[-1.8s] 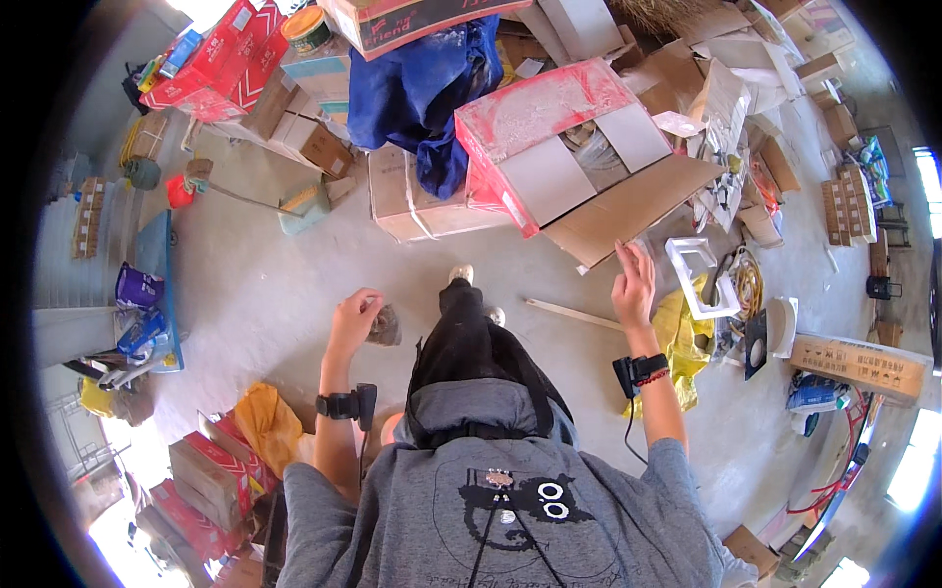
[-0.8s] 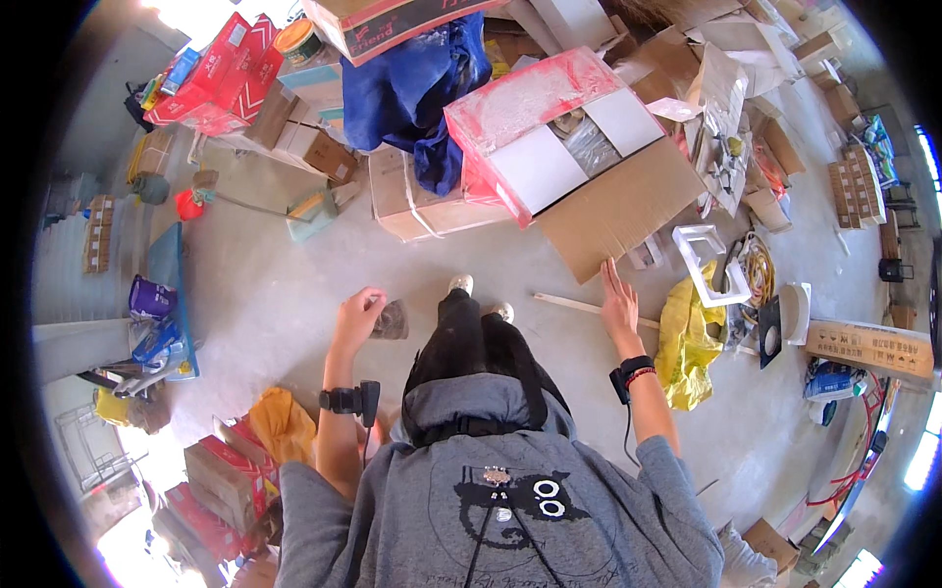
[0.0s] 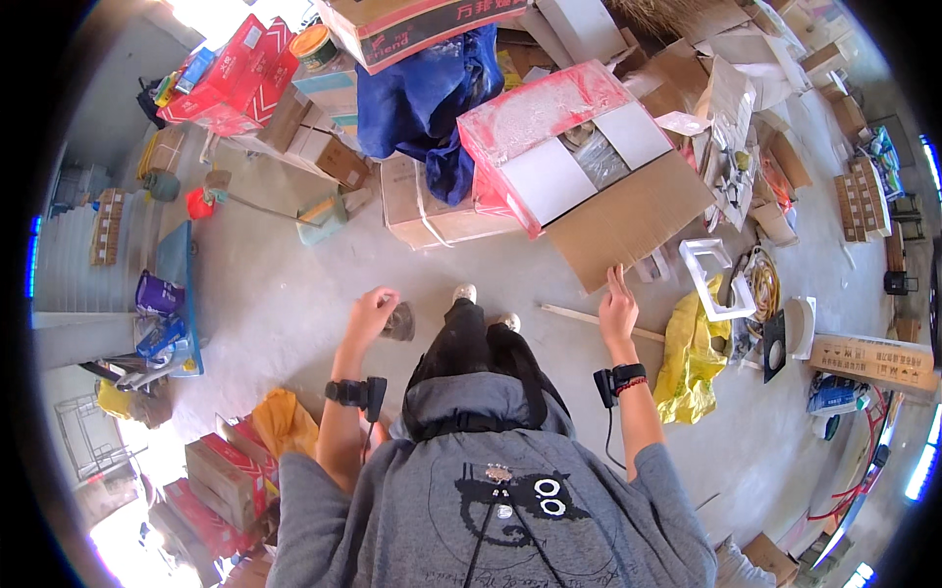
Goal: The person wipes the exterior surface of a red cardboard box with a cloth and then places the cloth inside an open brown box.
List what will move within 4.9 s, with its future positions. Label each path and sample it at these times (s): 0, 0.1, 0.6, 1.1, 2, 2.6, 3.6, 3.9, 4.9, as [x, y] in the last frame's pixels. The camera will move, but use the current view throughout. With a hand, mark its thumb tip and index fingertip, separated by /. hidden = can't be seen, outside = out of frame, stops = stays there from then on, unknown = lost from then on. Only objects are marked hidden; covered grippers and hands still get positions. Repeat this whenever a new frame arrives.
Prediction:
dusty red cardboard box: [571, 159] [570, 160] [567, 149] [564, 152] [541, 102] [531, 87] [542, 95] [546, 101] [545, 111]
brown wiping cloth: [396, 320] [398, 321] [415, 288] [489, 221] [467, 137] [428, 129] hidden hidden hidden
left hand: [396, 298]/[396, 297] [396, 297]/[397, 295] [417, 260]/[419, 257] [491, 202]/[497, 203] [466, 116]/[474, 107] [478, 110]/[466, 68] [460, 85]/[454, 47] [463, 102]/[465, 62] [466, 143]/[473, 105]
right hand: [609, 296]/[611, 268] [610, 296]/[609, 271] [637, 199]/[627, 196] [587, 149]/[583, 153] [511, 76]/[528, 60] [516, 84]/[511, 45] [509, 89]/[508, 50] [527, 82]/[529, 46] [535, 84]/[531, 62]

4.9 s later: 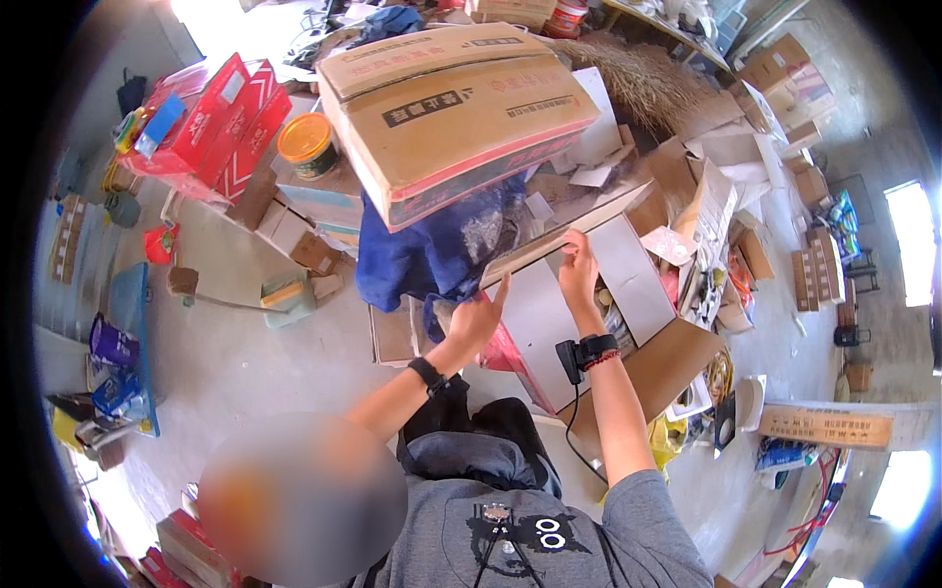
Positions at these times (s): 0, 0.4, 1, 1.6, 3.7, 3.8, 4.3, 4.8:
dusty red cardboard box: [581, 303] [578, 314] [579, 319] [582, 326] [577, 311] stops
brown wiping cloth: hidden hidden hidden hidden [506, 381] [506, 382] [506, 383] [570, 437]
left hand: [487, 312]/[500, 272] [477, 360]/[476, 327] [507, 393]/[509, 364] [555, 441]/[542, 428] [521, 351]/[505, 374] [518, 351]/[503, 377] [518, 350]/[498, 376] [591, 424]/[571, 428]
right hand: [570, 255]/[570, 229] [573, 280]/[572, 251] [570, 366]/[564, 347] [669, 391]/[671, 368] [555, 367]/[553, 342] [552, 369]/[549, 343] [552, 369]/[548, 341] [557, 440]/[556, 419]

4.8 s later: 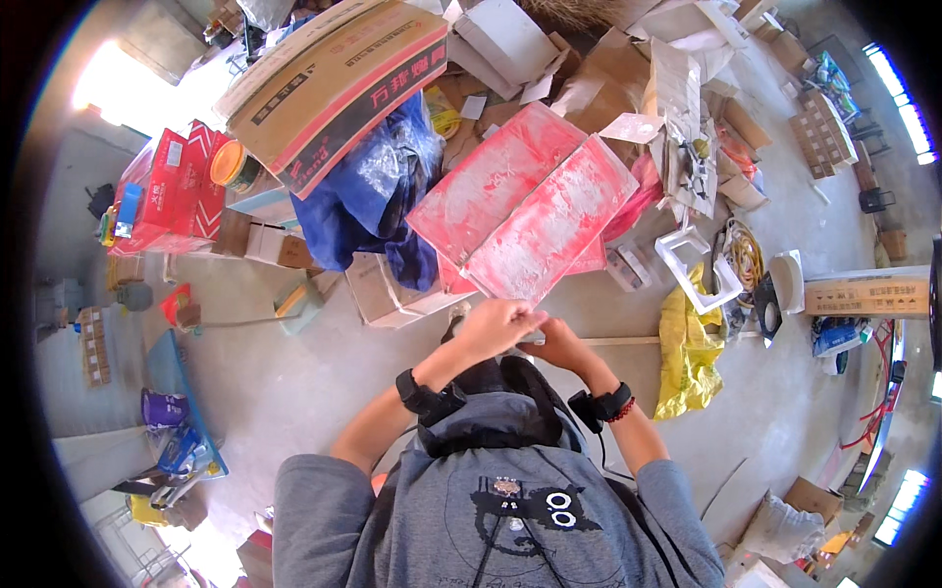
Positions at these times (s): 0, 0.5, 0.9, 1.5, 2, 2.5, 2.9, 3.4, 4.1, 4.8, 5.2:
brown wiping cloth: [530, 337] [555, 336] [588, 339] [581, 336] [553, 328] [540, 346] [524, 343] [517, 307] [509, 283] [517, 270] [523, 265]
left hand: [540, 314]/[524, 325] [555, 318]/[538, 293] [547, 341]/[546, 305] [569, 339]/[566, 313] [526, 316]/[525, 311] [473, 356]/[487, 362] [481, 354]/[494, 344] [494, 310]/[494, 288] [503, 331]/[509, 287] [509, 308]/[518, 270] [515, 300]/[524, 261]
right hand: [523, 344]/[515, 322] [570, 340]/[575, 327] [614, 337]/[607, 322] [620, 316]/[605, 302] [584, 332]/[576, 310] [581, 343]/[575, 347] [556, 347]/[552, 339] [543, 329]/[534, 312] [509, 338]/[509, 301] [512, 318]/[518, 283] [517, 307]/[523, 274]

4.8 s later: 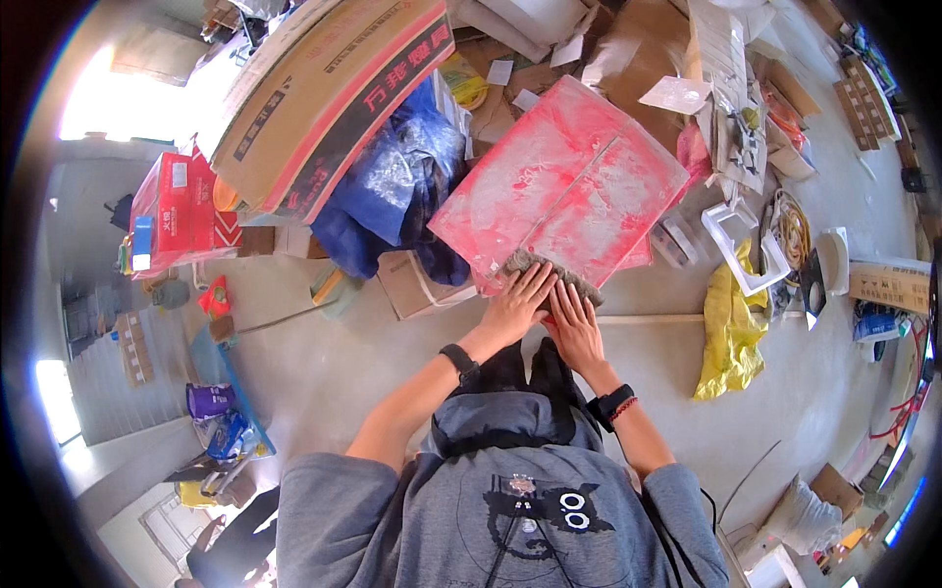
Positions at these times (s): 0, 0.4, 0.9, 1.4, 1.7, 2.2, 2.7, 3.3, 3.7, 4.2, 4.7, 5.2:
brown wiping cloth: [553, 275] [559, 269] [573, 253] [588, 235] [600, 226] [615, 210] [624, 202] [640, 172] [642, 162] [637, 162] [649, 170] [633, 173]
left hand: [545, 315]/[554, 276] [551, 306]/[560, 264] [562, 288]/[572, 246] [573, 269]/[586, 228] [583, 255]/[597, 215] [598, 236]/[613, 198] [607, 227]/[621, 189] [626, 197]/[636, 161] [630, 190]/[634, 155] [632, 188]/[633, 154] [629, 182]/[649, 128] [613, 172]/[639, 110]
right hand: [548, 325]/[554, 290] [553, 315]/[559, 280] [564, 296]/[571, 262] [576, 276]/[584, 244] [588, 261]/[595, 230] unknown

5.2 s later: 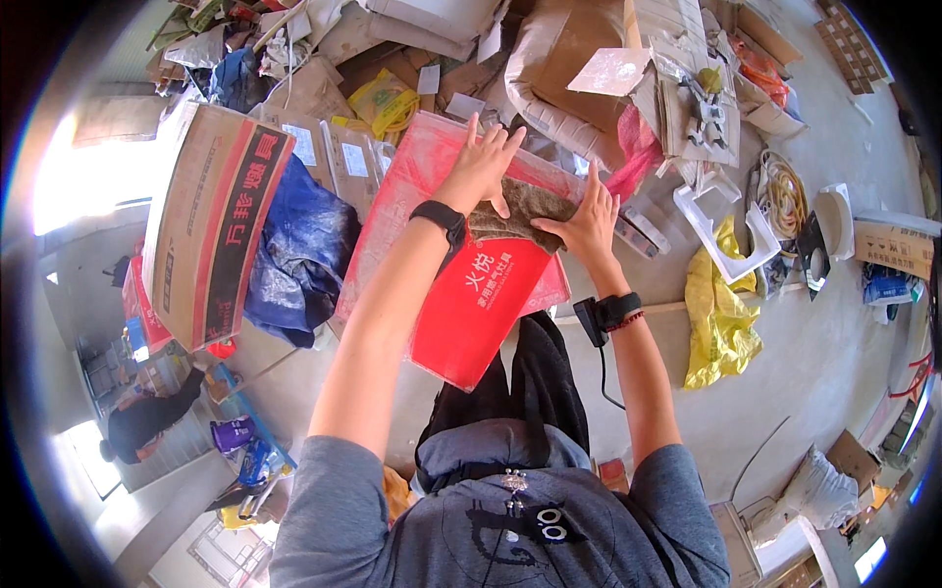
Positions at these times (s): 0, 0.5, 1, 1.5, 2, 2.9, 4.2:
brown wiping cloth: [523, 212] [534, 192] [544, 182] [534, 180] [544, 171] [580, 270] [545, 182]
left hand: [500, 213]/[521, 128] [510, 194]/[527, 118] [519, 174]/[535, 123] [516, 195]/[529, 164] [521, 172]/[539, 150] [551, 272]/[564, 255] [530, 179]/[537, 172]
right hand: [535, 224]/[598, 163] [544, 205]/[601, 164] [552, 194]/[604, 161] [544, 213]/[564, 174] [551, 190]/[566, 164] [588, 279]/[593, 254] [568, 183]/[555, 169]

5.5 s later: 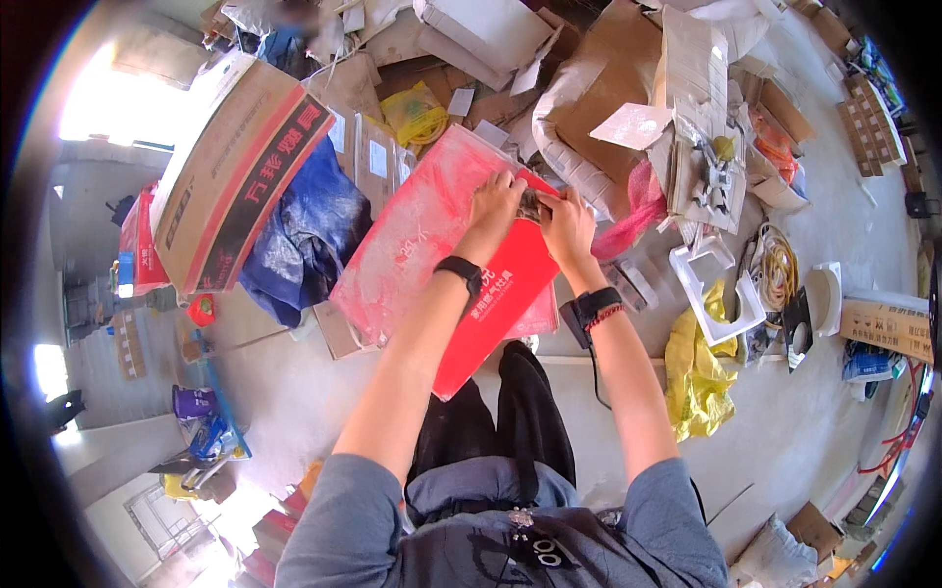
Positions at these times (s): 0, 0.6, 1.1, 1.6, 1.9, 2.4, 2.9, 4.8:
brown wiping cloth: [530, 204] [494, 279] [451, 352] [444, 376] [423, 348] [415, 330] [367, 381] [443, 314]
left hand: [519, 193]/[519, 190] [477, 268]/[482, 264] [433, 345]/[442, 338] [425, 370]/[432, 365] [413, 354]/[408, 342] [416, 344]/[402, 330] [370, 384]/[362, 376] [417, 303]/[421, 293]
right hand: [550, 209]/[541, 195] [512, 286]/[507, 272] [471, 358]/[462, 344] [458, 384]/[451, 369] [438, 353]/[433, 335] [430, 318]/[432, 298] [375, 384]/[380, 370] [452, 318]/[458, 301]

